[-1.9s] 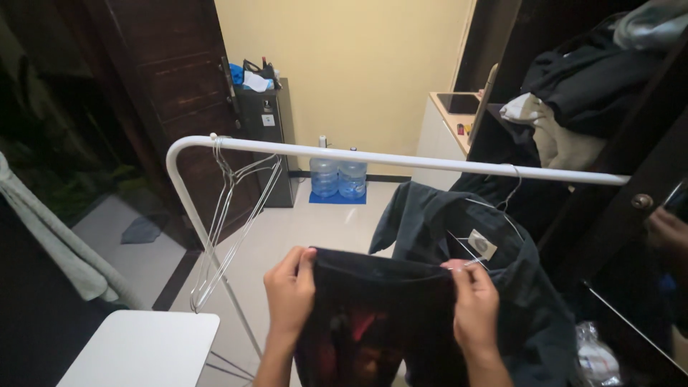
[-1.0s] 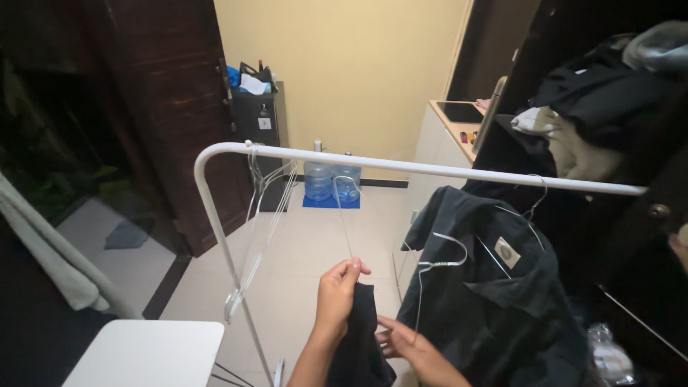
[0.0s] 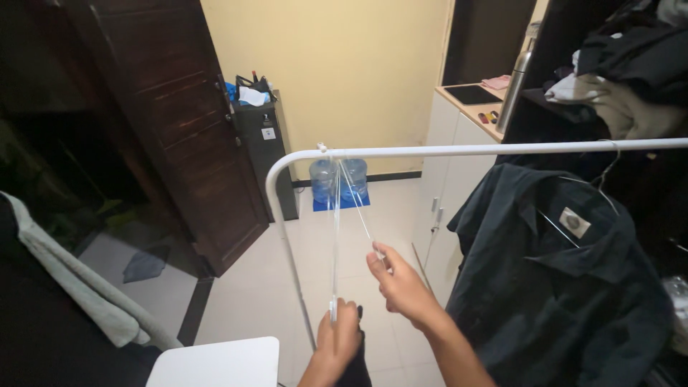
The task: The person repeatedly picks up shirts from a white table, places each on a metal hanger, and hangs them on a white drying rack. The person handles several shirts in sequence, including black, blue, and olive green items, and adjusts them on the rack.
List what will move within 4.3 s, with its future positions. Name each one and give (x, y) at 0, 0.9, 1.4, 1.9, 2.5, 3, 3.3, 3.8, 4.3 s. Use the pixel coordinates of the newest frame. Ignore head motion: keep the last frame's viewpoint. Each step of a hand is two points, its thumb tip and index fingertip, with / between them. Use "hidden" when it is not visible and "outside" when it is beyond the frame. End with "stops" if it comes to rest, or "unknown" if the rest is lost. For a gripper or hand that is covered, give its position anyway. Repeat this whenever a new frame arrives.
black T-shirt with red print: (355, 360) outside outside outside outside outside outside outside hidden
metal wire hanger: (360, 210) (375, 229) hidden hidden hidden hidden hidden hidden hidden
left hand: (352, 323)/(352, 318) (316, 314)/(321, 305) outside outside outside outside outside (394, 346)/(391, 326) (558, 266)/(558, 236)
right hand: (370, 253)/(371, 244) (361, 356)/(349, 316) outside outside outside outside outside (389, 334)/(385, 302) (606, 255)/(620, 236)

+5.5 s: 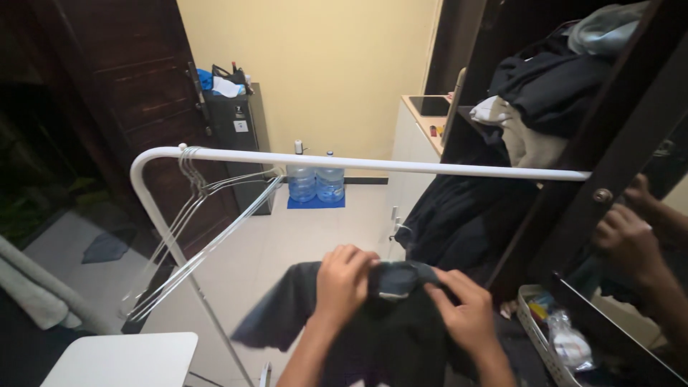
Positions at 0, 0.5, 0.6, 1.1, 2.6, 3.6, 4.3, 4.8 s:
dark gray collared shirt: (382, 328) (364, 342) (364, 340) (346, 341) (297, 349) (281, 334) (239, 358) (272, 356)
metal wire hanger: (402, 258) (402, 278) (405, 280) (397, 288) (321, 275) (300, 211) (230, 243) hidden
left hand: (374, 263)/(376, 261) (322, 304)/(334, 273) (309, 304)/(316, 273) (285, 315)/(290, 322) (309, 298)/(310, 317) (275, 292)/(274, 281) (240, 296)/(245, 287) (263, 304)/(265, 298)
right hand: (428, 286)/(425, 272) (414, 275)/(416, 287) (416, 275)/(419, 287) (418, 274)/(410, 285) (337, 288)/(333, 272) (296, 266)/(308, 254) (225, 272)/(229, 269) (271, 296)/(268, 291)

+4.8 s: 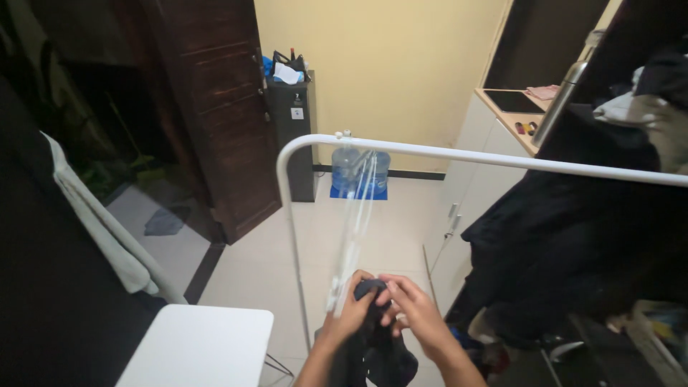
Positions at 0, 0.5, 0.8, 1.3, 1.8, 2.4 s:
dark gray collared shirt: (371, 342) (426, 322) (421, 330) outside outside outside
left hand: (373, 291)/(376, 286) (442, 257)/(422, 244) (364, 348)/(361, 335) outside outside outside
right hand: (390, 285)/(379, 279) (459, 339)/(451, 332) (447, 306)/(442, 294) (284, 370)/(260, 358) outside outside

